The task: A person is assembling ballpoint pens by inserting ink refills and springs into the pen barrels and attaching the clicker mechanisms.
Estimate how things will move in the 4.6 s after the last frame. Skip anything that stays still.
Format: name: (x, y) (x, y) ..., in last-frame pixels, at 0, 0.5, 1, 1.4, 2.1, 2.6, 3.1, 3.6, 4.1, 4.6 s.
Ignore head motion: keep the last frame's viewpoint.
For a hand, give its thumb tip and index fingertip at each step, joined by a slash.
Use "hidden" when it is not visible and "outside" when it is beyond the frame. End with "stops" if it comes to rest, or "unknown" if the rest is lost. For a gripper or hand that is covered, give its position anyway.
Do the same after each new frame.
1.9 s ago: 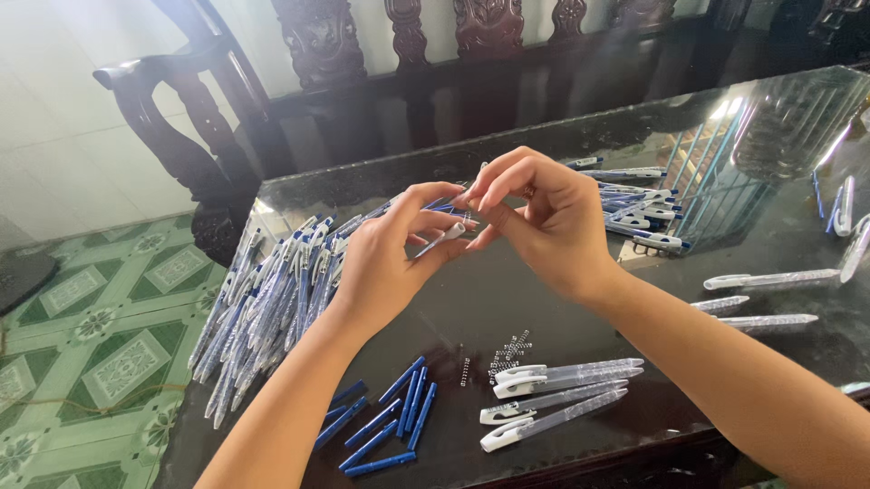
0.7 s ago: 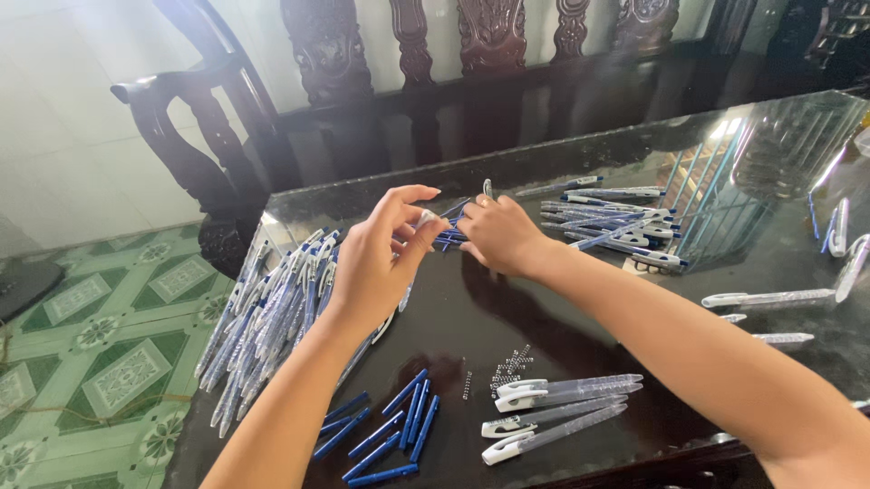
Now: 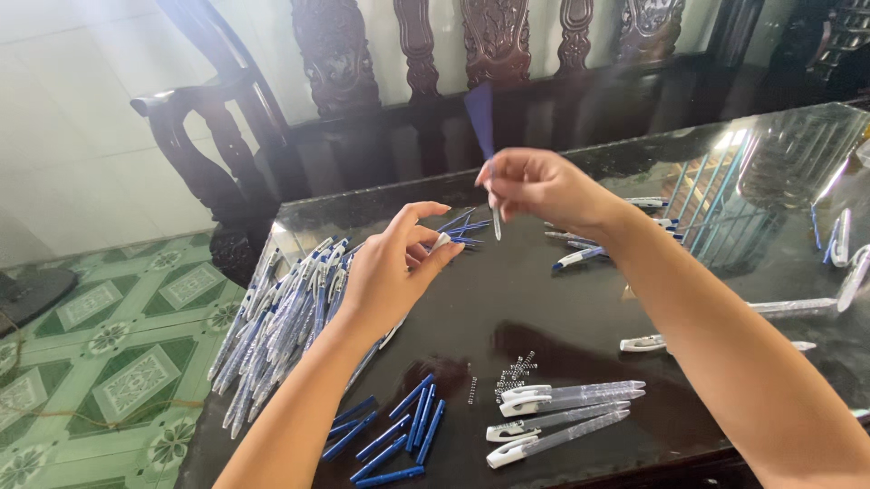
clear pen barrel with white clip: (435, 249) (420, 285) (397, 251) (381, 255) (399, 247) (413, 242) (412, 241) (407, 243) (416, 256) (420, 237)
thin blue ink refill: (485, 139) (473, 177) (419, 172) (388, 164) (433, 201) (449, 207) (449, 207) hidden hidden hidden
blue clicker tube: (412, 395) (412, 395) (412, 395) (407, 395) (479, 186) (480, 172) (486, 167) (447, 204) (431, 237) hidden
left hand: (454, 248)/(444, 212) (444, 226)/(451, 216) (409, 200)/(432, 228) (380, 200)/(395, 208) (419, 214)/(430, 241) (432, 219)/(438, 250) (432, 222)/(436, 253) (421, 219)/(434, 243) (410, 216)/(431, 213) (428, 243)/(417, 241)
right hand: (491, 189)/(482, 186) (442, 230)/(440, 215) (427, 254)/(427, 233) (401, 401)/(407, 392) (474, 174)/(468, 186) (482, 161)/(479, 177) (483, 157)/(483, 170) (464, 184)/(440, 185) (444, 237)/(436, 236) (445, 219)/(446, 236)

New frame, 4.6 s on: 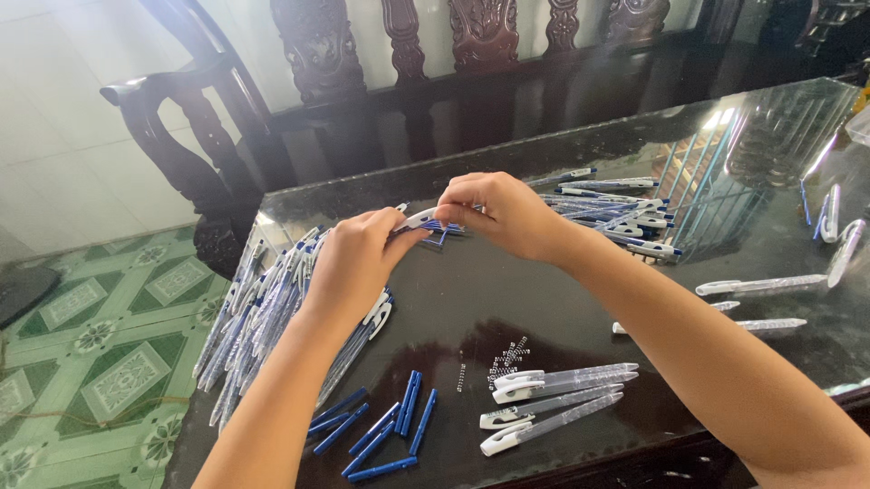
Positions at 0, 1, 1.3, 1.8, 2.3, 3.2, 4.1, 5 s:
clear pen barrel with white clip: (408, 225) (409, 214) (410, 219) (421, 220) (602, 189) hidden hidden hidden
clear pen barrel with white clip: (565, 372) (565, 372) (565, 372) (565, 372) (565, 372) (563, 366) (399, 189) (431, 258)
small metal spring: (461, 378) (461, 378) (461, 378) (461, 378) (461, 378) hidden (451, 381) (455, 201)
left hand: (417, 232)/(405, 230) (416, 223)/(408, 215) (416, 226)/(408, 215) (438, 239)/(420, 209) (457, 283)/(461, 270) (539, 386)/(522, 374) (390, 201)/(382, 189) (441, 239)/(450, 247)
right hand: (433, 207)/(434, 224) (454, 201)/(451, 197) (452, 202)/(456, 218) (442, 202)/(444, 223) (631, 171)/(633, 189) (540, 176)/(542, 174) (456, 382)/(450, 374) (460, 186)/(462, 199)

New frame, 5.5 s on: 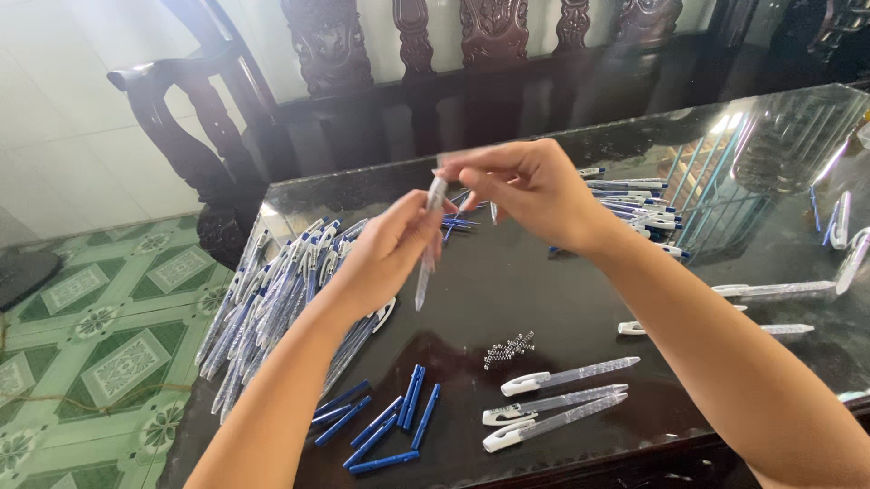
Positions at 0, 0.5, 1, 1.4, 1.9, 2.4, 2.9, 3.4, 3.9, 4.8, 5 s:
clear pen barrel with white clip: (430, 242) (398, 232) (399, 233) (418, 248) (407, 244) (395, 252) (339, 249) (366, 234) (394, 218) (389, 224) (390, 230)
thin blue ink refill: hidden hidden (439, 141) (469, 134) (461, 138) (445, 154) (337, 129) (387, 147) (445, 182) (436, 188) (439, 193)
blue clicker tube: (408, 395) (408, 395) (408, 395) (408, 395) (408, 395) (408, 395) (408, 395) (416, 322) (487, 138) (472, 149) (467, 162)
left hand: (437, 215)/(453, 217) (405, 197)/(423, 198) (412, 212)/(423, 212) (426, 235)/(439, 196) (427, 222)/(446, 199) (421, 199)/(442, 214) (338, 156)/(353, 153) (375, 169)/(390, 187) (427, 204)/(432, 209) (421, 197)/(434, 210) (430, 204)/(442, 215)
right hand: (459, 179)/(442, 168) (427, 243)/(431, 225) (443, 185)/(435, 175) (445, 163)/(440, 161) (435, 177)/(433, 177) (421, 200)/(425, 197) (417, 363)/(400, 359) (425, 318)/(423, 318) (484, 138)/(472, 140) (479, 136)/(459, 150) (476, 152)/(469, 132)

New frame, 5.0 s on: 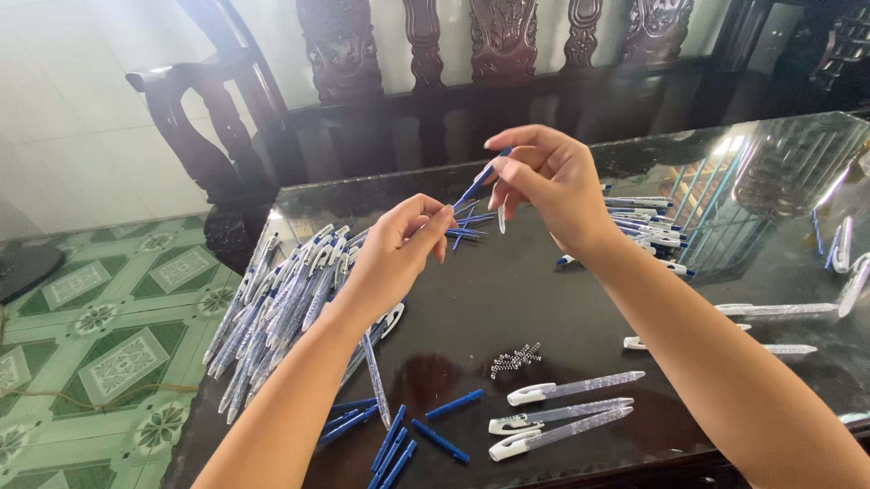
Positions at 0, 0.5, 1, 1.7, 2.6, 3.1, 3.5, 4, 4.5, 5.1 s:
clear pen barrel with white clip: (412, 238) (431, 227) (437, 226) (438, 225) (594, 247) stops
clear pen barrel with white clip: (576, 386) (576, 386) (576, 386) (576, 386) (583, 388) (596, 342) (456, 191) (475, 208) (468, 214) (420, 196)
blue clicker tube: (487, 174) (459, 207) hidden hidden hidden hidden hidden hidden hidden hidden
small metal spring: hidden hidden hidden hidden hidden hidden hidden (525, 304) (521, 313) (476, 189)
left hand: (449, 213)/(460, 225) (441, 228)/(443, 208) (441, 234)/(447, 211) (442, 237)/(436, 194) (558, 403)/(544, 388) (548, 346)/(542, 335) (447, 217)/(434, 198) (462, 228)/(453, 215) (457, 228)/(446, 218) (428, 201)/(421, 212)
right hand: (496, 165)/(490, 146) (463, 205)/(457, 207) (459, 200)/(480, 240) (462, 191)/(487, 249) (627, 185)/(639, 185) (535, 242)/(531, 241) (521, 380)/(513, 358) (542, 341)/(522, 330) (516, 318)/(515, 313) (477, 198)/(474, 184)

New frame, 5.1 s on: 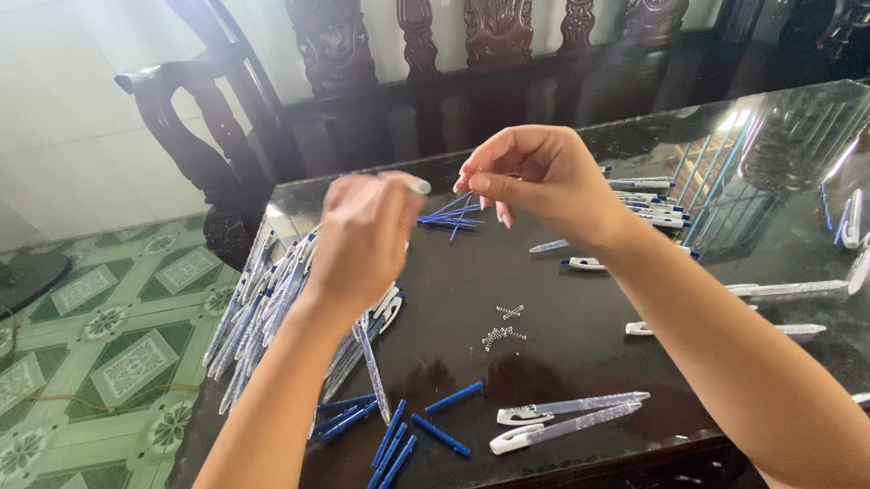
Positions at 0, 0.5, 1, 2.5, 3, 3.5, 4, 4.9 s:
clear pen barrel with white clip: (409, 187) (437, 200) (419, 192) (433, 210) (431, 218) (392, 228) (394, 227) (399, 224)
thin blue ink refill: hidden hidden hidden (488, 139) (479, 151) (420, 156) (401, 161) (440, 194)
blue clicker tube: (454, 397) (454, 397) (454, 397) (454, 397) (454, 397) (454, 397) (440, 368) (477, 161)
left hand: (417, 192)/(411, 204) (433, 211)/(434, 203) (426, 202)/(419, 200) (431, 223)/(430, 217) (445, 213)/(452, 215) (396, 172)/(418, 202) (388, 178)/(405, 199) (425, 204)/(438, 209)
right hand: (465, 187)/(463, 172) (458, 173)/(454, 170) (462, 177)/(443, 131) (461, 175)/(462, 164) (445, 197)/(442, 191) (428, 255)/(433, 213) (451, 362)/(445, 362) (478, 158)/(464, 157)

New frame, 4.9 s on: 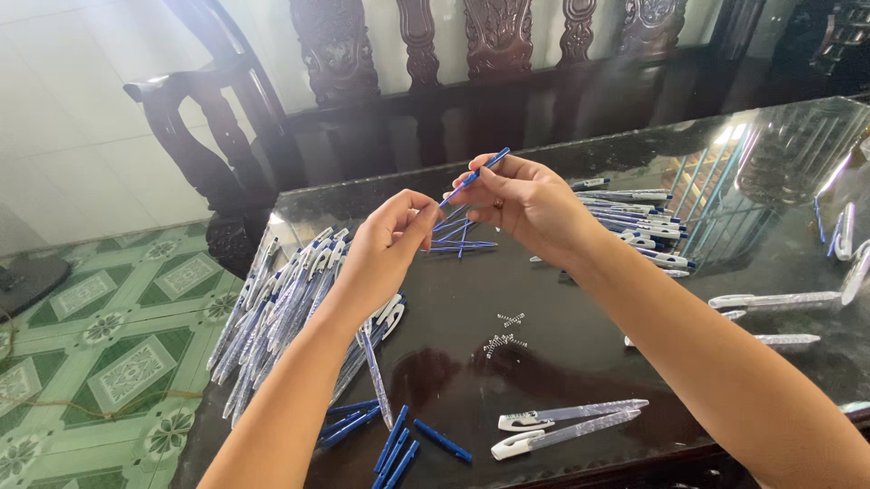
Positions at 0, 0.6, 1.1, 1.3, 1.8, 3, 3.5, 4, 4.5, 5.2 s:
clear pen barrel with white clip: (404, 231) (402, 236) (407, 231) (423, 227) (431, 233) (431, 230) (504, 190) (606, 194) hidden hidden
clear pen barrel with white clip: (574, 413) (574, 413) (574, 413) (574, 413) (574, 413) (574, 413) (574, 413) (571, 393) (513, 235) (434, 214)
blue clicker tube: (480, 171) (478, 171) (457, 196) (453, 211) hidden hidden hidden hidden hidden hidden
small metal spring: (511, 319) (511, 319) (511, 319) (511, 319) (511, 319) (511, 319) (511, 319) (511, 319) (511, 319) (505, 290)
left hand: (430, 212)/(442, 216) (434, 219)/(439, 219) (436, 216)/(435, 214) (435, 232)/(447, 201) (436, 239)/(447, 186) (438, 236)/(447, 170) (458, 247)/(445, 173) (555, 412)/(540, 388) (474, 259)/(477, 246) (427, 206)/(429, 205)
right hand: (482, 168)/(467, 167) (466, 177)/(460, 175) (474, 168)/(466, 180) (454, 201)/(453, 206) (449, 213)/(469, 244) (458, 202)/(468, 251) (554, 168)/(546, 178) (635, 191)/(642, 186) (532, 328)/(523, 308) (520, 295)/(520, 290)

